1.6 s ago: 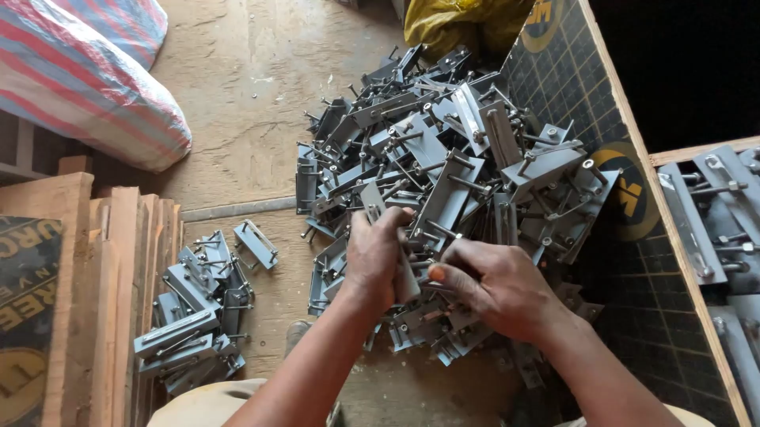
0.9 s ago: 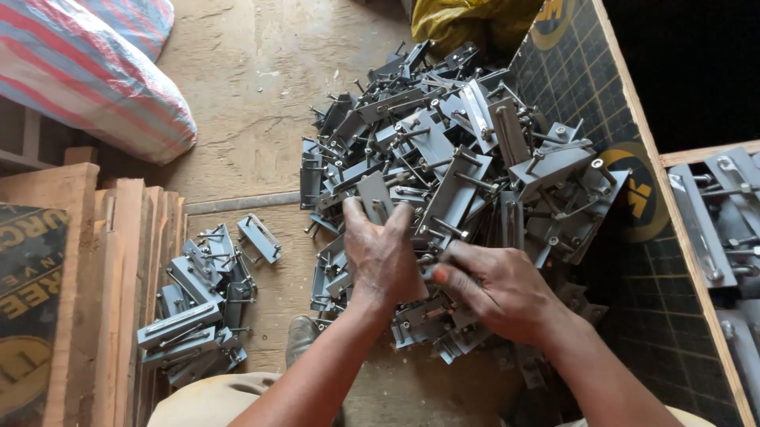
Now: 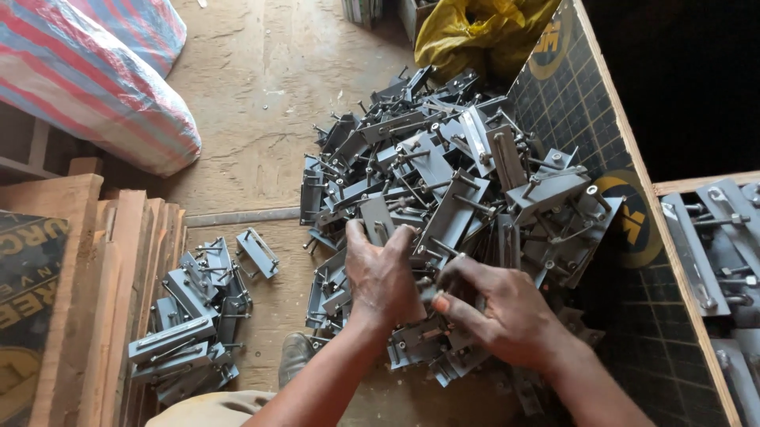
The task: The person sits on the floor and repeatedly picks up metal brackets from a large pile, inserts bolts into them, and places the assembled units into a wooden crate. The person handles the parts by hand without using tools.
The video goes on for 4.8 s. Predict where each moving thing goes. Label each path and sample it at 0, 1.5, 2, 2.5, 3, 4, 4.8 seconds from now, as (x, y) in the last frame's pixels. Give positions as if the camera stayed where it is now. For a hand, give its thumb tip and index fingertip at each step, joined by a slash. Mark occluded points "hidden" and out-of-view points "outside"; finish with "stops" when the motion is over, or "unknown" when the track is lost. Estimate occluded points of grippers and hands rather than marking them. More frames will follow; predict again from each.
grey metal angle bracket with bolts: (392, 255) (403, 261) (264, 316) (209, 251) (227, 261) (236, 251) (236, 251)
grey metal angle bracket with bolts: hidden hidden hidden (305, 343) (305, 343) (345, 343) (302, 339)
left hand: (403, 236)/(398, 247) (399, 222)/(397, 228) (264, 301)/(276, 276) (206, 254)/(196, 235) (240, 269)/(230, 257) (342, 344)/(346, 341) (315, 333)/(320, 334)
right hand: (435, 301)/(440, 296) (449, 256)/(434, 257) (272, 324)/(277, 295) (218, 251)/(228, 237) (226, 275)/(226, 268) (336, 397)/(345, 396) (343, 372)/(351, 382)

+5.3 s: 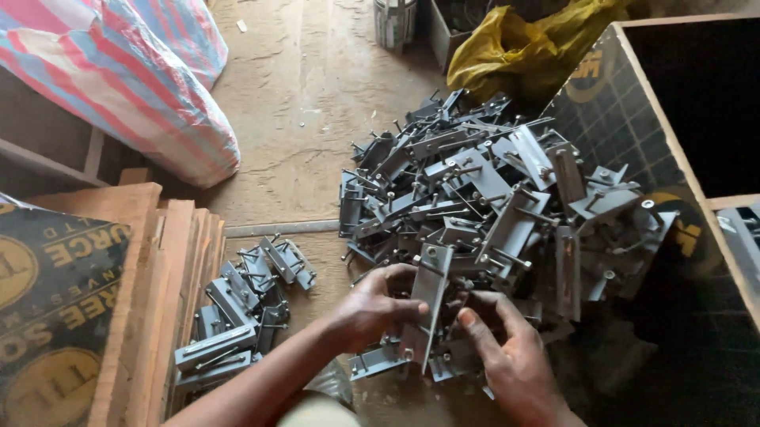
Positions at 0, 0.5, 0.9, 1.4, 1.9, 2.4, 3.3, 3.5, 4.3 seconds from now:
grey metal angle bracket with bolts: (427, 304) (538, 299) (530, 295) (530, 279) (540, 280) (536, 281) (543, 283) (543, 284) (533, 281)
left hand: (428, 307)/(432, 278) (515, 257)/(510, 263) (528, 252)/(549, 264) (517, 259)/(515, 253) (528, 264)/(529, 265) (523, 264)/(526, 267) (535, 272)/(535, 269) (536, 278)/(538, 273) (523, 270)/(528, 264)
right hand: (466, 313)/(462, 301) (530, 266)/(505, 258) (514, 269)/(517, 255) (544, 244)/(540, 220) (563, 229)/(536, 249) (544, 242)/(541, 262) (545, 241)/(542, 254) (556, 226)/(545, 280) (543, 244)/(538, 257)

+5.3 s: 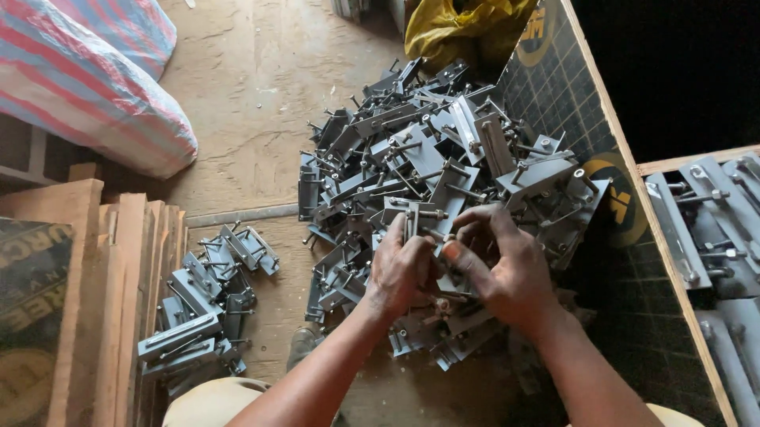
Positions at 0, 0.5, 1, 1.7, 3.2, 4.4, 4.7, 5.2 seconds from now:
grey metal angle bracket with bolts: (418, 261) (406, 251) (409, 249) (406, 248) (409, 250) (385, 241) stops
left hand: (435, 241)/(432, 242) (425, 230)/(404, 218) (434, 228)/(410, 222) (428, 223)/(406, 220) (437, 232)/(414, 222) (398, 212)/(376, 216) (392, 213)/(379, 222) (403, 206)/(395, 217)
right hand: (444, 244)/(455, 226) (443, 232)/(455, 223) (448, 231)/(460, 232) (442, 230)/(458, 230) (450, 226)/(459, 246) (425, 265)/(428, 267) (422, 266)/(431, 262) (428, 264)/(431, 265)

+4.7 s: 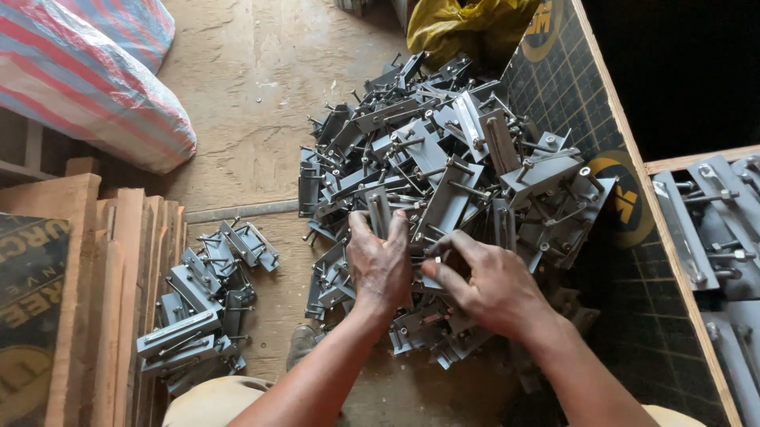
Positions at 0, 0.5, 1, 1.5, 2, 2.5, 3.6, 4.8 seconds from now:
grey metal angle bracket with bolts: (387, 243) (390, 245) (395, 251) (392, 250) (395, 251) (397, 251) (400, 245) (404, 246)
left hand: (397, 212)/(383, 221) (409, 205)/(400, 217) (404, 217)/(394, 225) (401, 215)/(389, 224) (402, 214)/(396, 220) (405, 217)/(398, 227) (412, 217)/(399, 227) (388, 208)/(410, 215)
right hand: (428, 268)/(436, 263) (434, 265)/(437, 267) (432, 261)/(448, 274) (427, 274)/(443, 264) (439, 273)/(444, 265) (433, 264)/(458, 283) (437, 279)/(448, 267) (435, 270)/(451, 282)

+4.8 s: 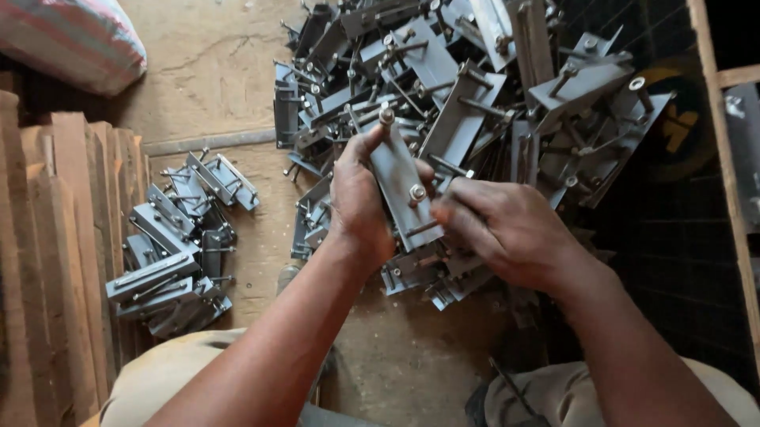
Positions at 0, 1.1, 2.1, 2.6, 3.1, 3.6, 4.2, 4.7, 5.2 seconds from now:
grey metal angle bracket with bolts: (399, 180) (401, 187) (404, 190) (400, 188) (403, 187) (402, 189) (390, 188) (409, 183) (417, 182)
left hand: (378, 130)/(406, 139) (384, 129)/(408, 155) (389, 133)/(414, 153) (385, 130)/(407, 153) (388, 130)/(413, 148) (388, 133)/(410, 153) (405, 140)/(403, 156) (438, 155)/(418, 160) (447, 165)/(423, 165)
right hand: (437, 210)/(456, 224) (434, 236)/(440, 222) (434, 215)/(452, 241) (433, 232)/(439, 219) (431, 228)/(461, 237) (435, 219)/(462, 232) (428, 209)/(452, 220) (453, 172)/(462, 157) (473, 159)/(473, 199)

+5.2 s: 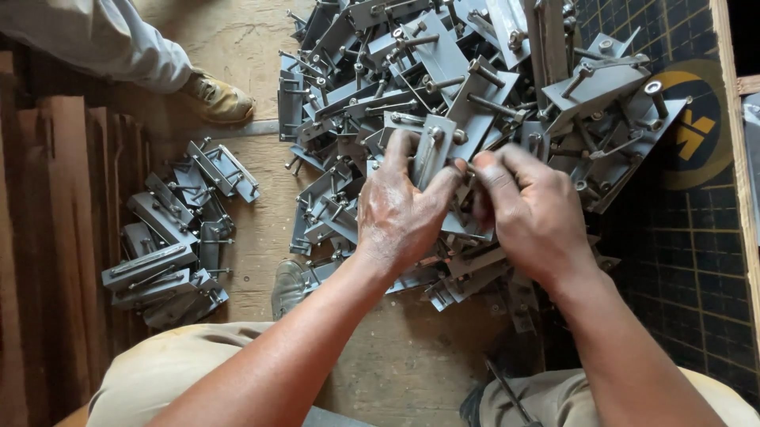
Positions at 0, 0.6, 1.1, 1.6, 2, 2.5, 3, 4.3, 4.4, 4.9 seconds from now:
grey metal angle bracket with bolts: (425, 178) (436, 196) (445, 207) (450, 210) (451, 211) (448, 203) (453, 203) (450, 201) (458, 210) (413, 239)
left hand: (457, 162)/(432, 161) (453, 164)/(449, 175) (460, 178)/(471, 181) (466, 184)/(470, 193) (466, 189)/(468, 199) (466, 204)/(467, 199) (467, 200)/(440, 179) (473, 154)/(471, 175) (491, 165)/(480, 189) (434, 207)/(430, 205)
right hand: (484, 156)/(481, 197) (498, 149)/(495, 160) (484, 157)/(482, 159) (487, 160)/(488, 166) (492, 151)/(494, 183) (497, 145)/(499, 197) (503, 142)/(477, 157) (515, 126)/(500, 137) (527, 117)/(498, 146) (418, 182)/(402, 189)

